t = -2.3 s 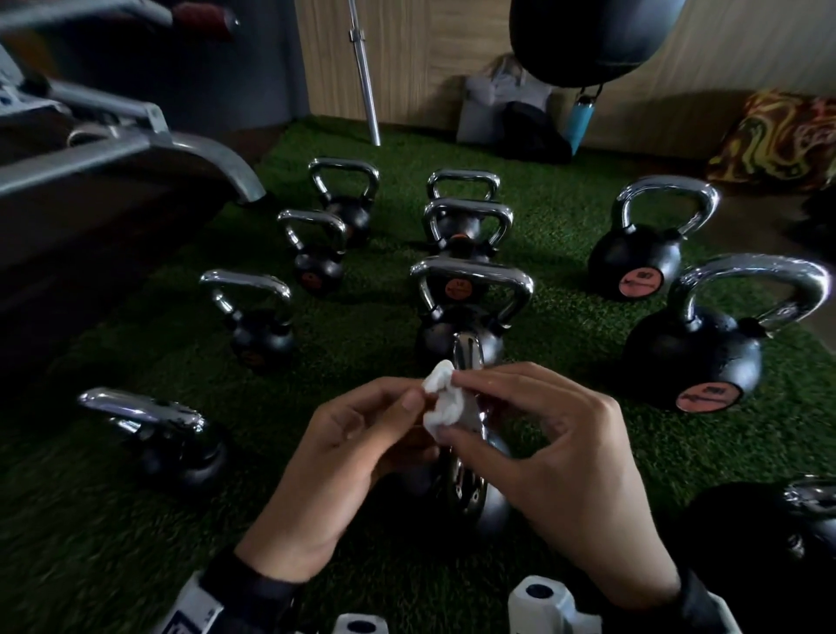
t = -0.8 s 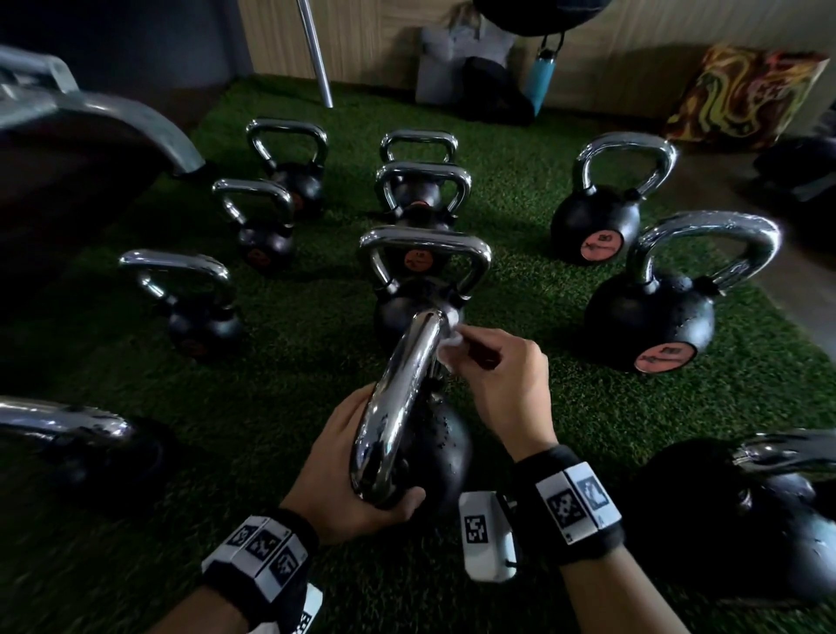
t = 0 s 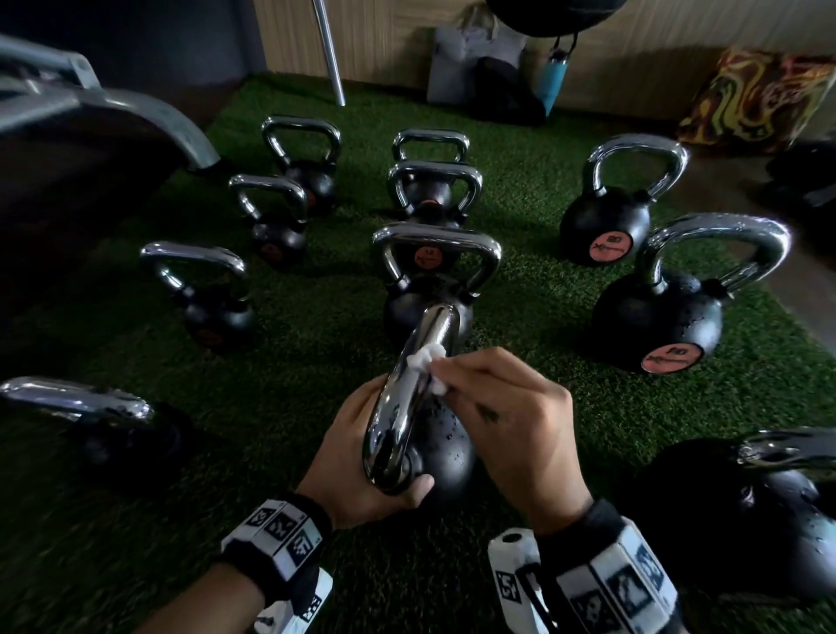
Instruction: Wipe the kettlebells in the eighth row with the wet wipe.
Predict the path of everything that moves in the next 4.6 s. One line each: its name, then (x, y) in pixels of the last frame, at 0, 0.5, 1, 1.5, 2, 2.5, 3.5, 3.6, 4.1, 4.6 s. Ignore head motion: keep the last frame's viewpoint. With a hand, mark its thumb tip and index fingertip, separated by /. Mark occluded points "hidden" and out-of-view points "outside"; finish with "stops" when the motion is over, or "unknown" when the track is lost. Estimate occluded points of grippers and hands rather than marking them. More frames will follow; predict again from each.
white wet wipe: (428, 365) (412, 441) (423, 460) (430, 423) (437, 385) (452, 342) (457, 348) (473, 319) (479, 326) (511, 386)
left hand: (434, 478)/(406, 374) (440, 494)/(433, 428) (438, 511)/(428, 431) (436, 509)/(423, 380) (436, 497)/(424, 378) (434, 502)/(416, 379) (374, 437)/(404, 379) (380, 400)/(398, 361) (407, 456)/(435, 344) (359, 393)/(389, 328)
right hand: (448, 382)/(440, 361) (407, 470)/(419, 454) (423, 466)/(416, 448) (407, 444)/(393, 438) (415, 407)/(421, 382) (433, 362)/(450, 357) (443, 356)/(465, 350) (470, 323)/(468, 306) (450, 342)/(433, 316) (458, 399)/(471, 350)

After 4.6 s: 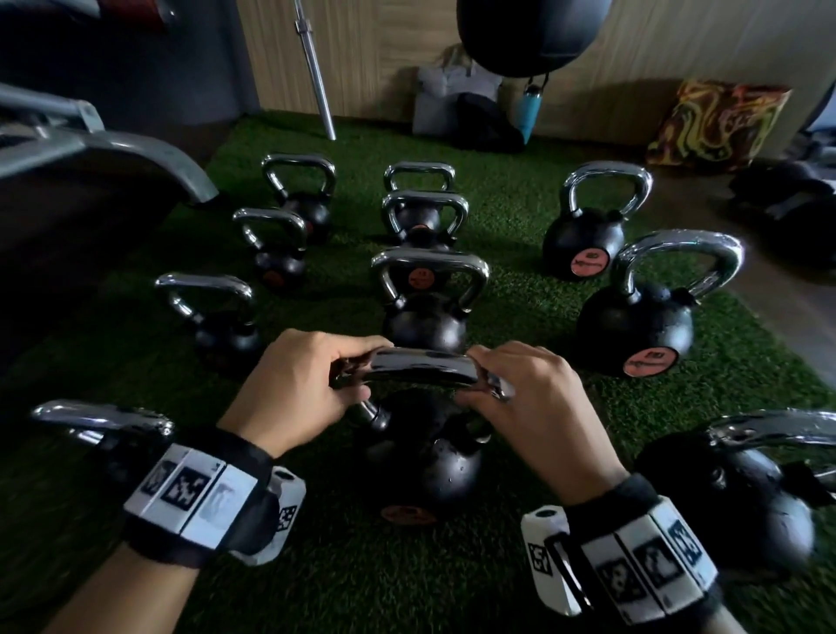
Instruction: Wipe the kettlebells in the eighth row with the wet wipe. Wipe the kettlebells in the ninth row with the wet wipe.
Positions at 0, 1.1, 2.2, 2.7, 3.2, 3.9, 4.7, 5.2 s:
white wet wipe: (503, 388) outside outside outside outside outside (699, 452) (689, 423)
black kettlebell with chrome handle: (738, 494) (738, 494) (772, 488) (759, 488) (817, 482) (824, 493) (759, 491) (765, 489)
left hand: (368, 401)/(392, 341) (723, 501)/(675, 419) (759, 484)/(763, 467) (735, 492)/(664, 473) outside outside (694, 475)/(680, 431) (714, 436)/(695, 435)
right hand: (457, 402)/(466, 358) outside outside outside outside (793, 476)/(798, 464) (778, 476)/(778, 459) (835, 534)/(831, 502)

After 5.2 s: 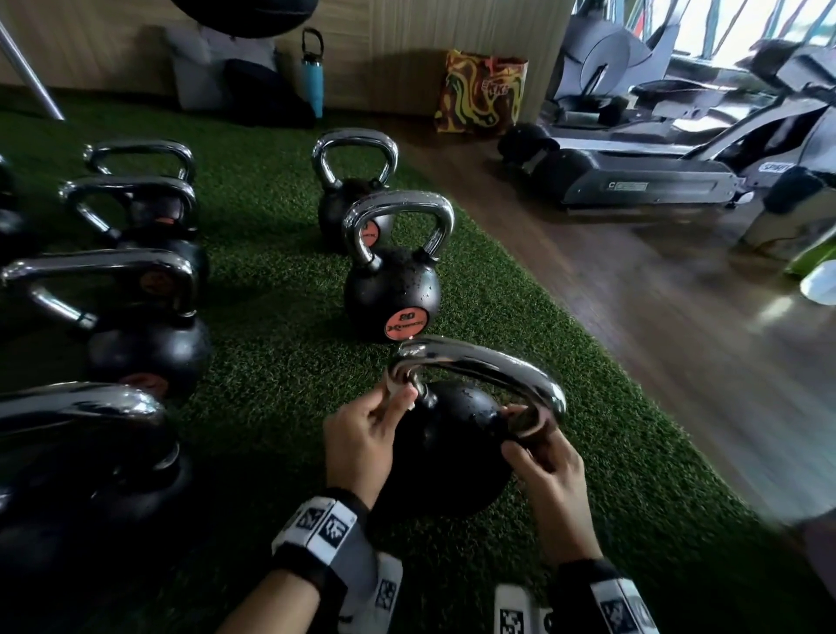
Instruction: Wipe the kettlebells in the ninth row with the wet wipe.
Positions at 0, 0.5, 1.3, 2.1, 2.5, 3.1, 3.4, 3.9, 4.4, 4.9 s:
white wet wipe: (396, 383) (451, 361) (462, 316) (478, 437) (467, 454) (452, 398) (473, 378) (563, 360) (528, 382) hidden
black kettlebell with chrome handle: (457, 425) (462, 409) (473, 406) (455, 402) (455, 402) (465, 419) (465, 419) (470, 404) (464, 406) (459, 400)
left hand: (411, 390)/(407, 391) (447, 346)/(446, 357) (460, 339)/(460, 319) (486, 489)/(492, 436) (458, 517)/(481, 454) (438, 412)/(452, 375) (442, 410)/(464, 348) (506, 499)/(438, 366) (478, 462)/(465, 379) (471, 462)/(471, 380)
right hand: (503, 447)/(504, 419) (473, 386)/(480, 359) (467, 390)/(470, 389) (464, 397)/(476, 409) (467, 391)/(478, 403) (462, 420)/(468, 365) (475, 388)/(480, 343) (566, 362)/(581, 349) (527, 381)/(541, 374) (489, 355)/(487, 336)

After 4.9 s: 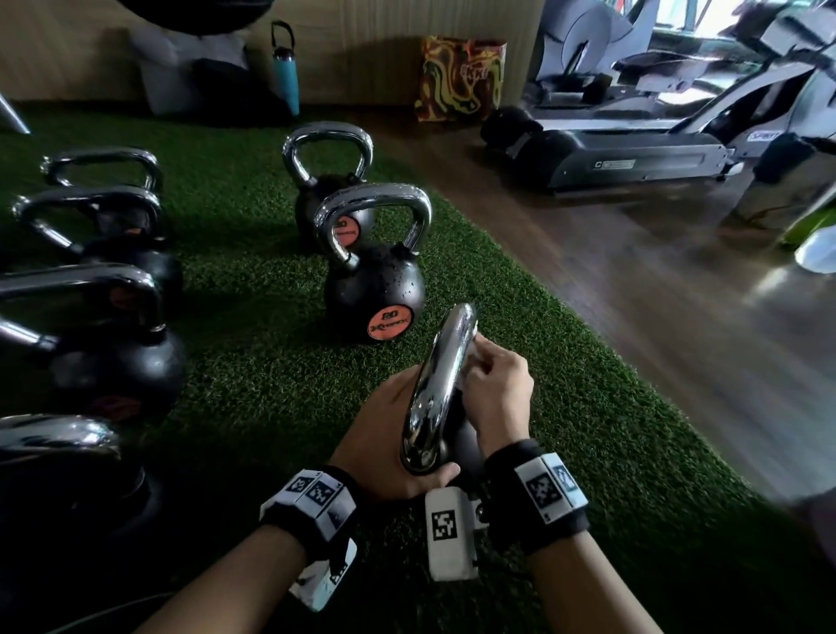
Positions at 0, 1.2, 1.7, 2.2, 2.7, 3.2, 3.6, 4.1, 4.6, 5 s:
white wet wipe: hidden (440, 356) (441, 445) (394, 423) (405, 406) (463, 375) (473, 343) (431, 339) (493, 359) (479, 313)
left hand: (458, 467)/(450, 382) (458, 446)/(444, 384) (443, 450)/(446, 394) (459, 475)/(441, 385) (451, 465)/(456, 386) (458, 464)/(440, 372) (458, 465)/(438, 372) (463, 462)/(426, 358) (462, 460)/(404, 334) (466, 420)/(459, 343)
right hand: (473, 352)/(471, 332) (453, 403)/(454, 352) (442, 471)/(446, 423) (447, 434)/(424, 446) (439, 425)/(420, 414) (451, 370)/(432, 350) (457, 355)/(474, 329) (460, 330)/(471, 330) (492, 355)/(493, 337) (465, 331)/(436, 311)

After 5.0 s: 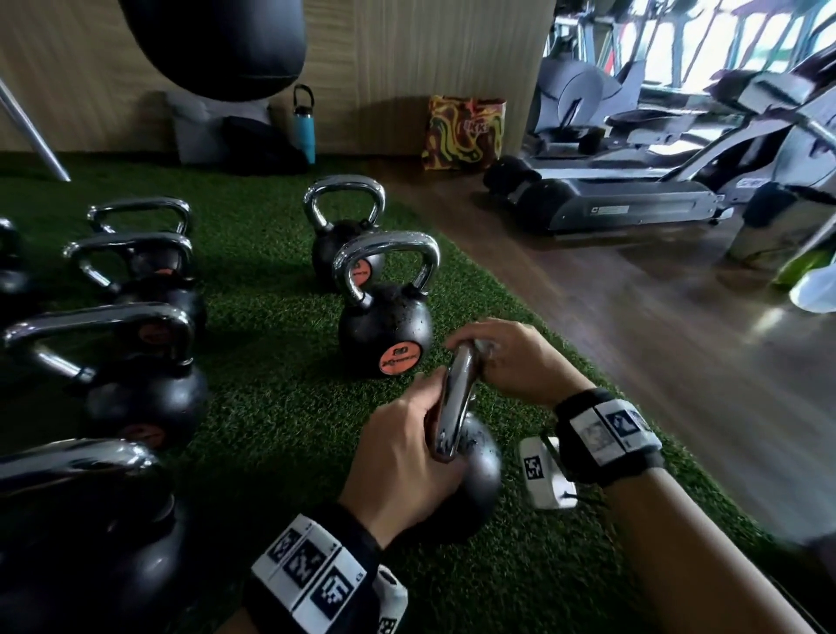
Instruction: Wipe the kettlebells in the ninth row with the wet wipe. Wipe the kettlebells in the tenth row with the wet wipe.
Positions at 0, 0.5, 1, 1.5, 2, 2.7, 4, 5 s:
white wet wipe: (485, 349) (528, 386) (549, 326) (477, 238) (427, 212) (397, 227) (437, 285) (385, 225)
black kettlebell with chrome handle: (456, 442) (458, 446) (448, 458) (448, 458) (448, 458) hidden hidden hidden
black kettlebell with chrome handle: (385, 306) (385, 306) (385, 306) (385, 306) (385, 306) (386, 304) (392, 302) (407, 261)
left hand: (474, 448)/(468, 377) (443, 450)/(467, 359) (416, 349)/(428, 332) (371, 302)/(382, 299) (367, 326)/(341, 310) (384, 297)/(372, 285) (384, 292)/(376, 308) (376, 215)/(370, 203)
right hand: (472, 366)/(446, 347) (495, 390)/(493, 352) (547, 342)/(516, 308) (477, 255)/(458, 234) (425, 220)/(413, 204) (418, 229)/(394, 212) (431, 285)/(435, 296) (442, 229)/(440, 215)

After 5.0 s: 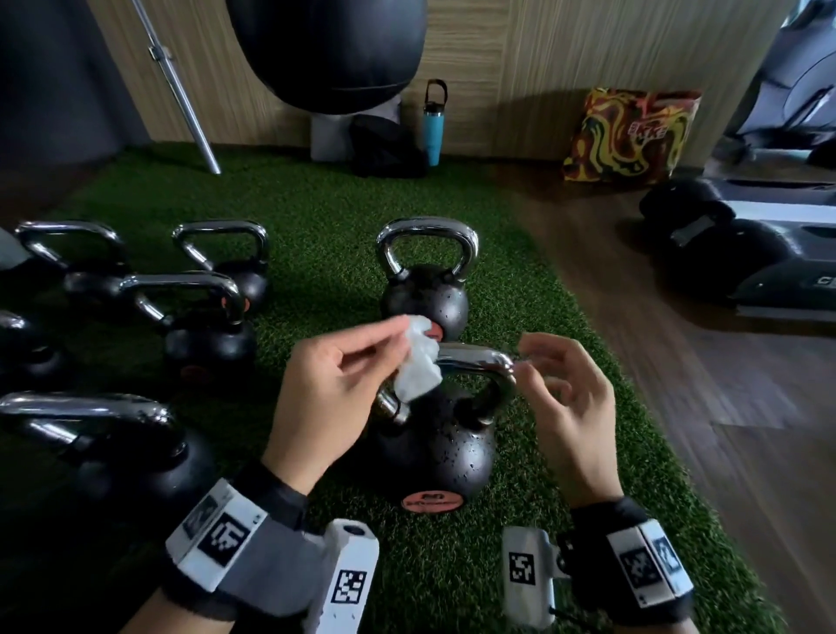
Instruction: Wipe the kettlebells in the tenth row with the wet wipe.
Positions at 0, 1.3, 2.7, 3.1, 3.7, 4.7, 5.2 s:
white wet wipe: (417, 359) (363, 406) (415, 344) (420, 319) (423, 385) (404, 428) (407, 356)
black kettlebell with chrome handle: (438, 431) (434, 426) (428, 412) stops
left hand: (403, 346)/(403, 319) (349, 399)/(360, 384) (411, 341)/(418, 327) (413, 322)/(415, 303) (418, 380)/(415, 367) (385, 434)/(396, 416) (387, 371)/(404, 349)
right hand: (519, 368)/(523, 339) (456, 417)/(465, 397) (455, 398)/(451, 377) (455, 398)/(451, 378) (452, 396)/(451, 379) (475, 358)/(474, 344) (411, 381)/(418, 344)

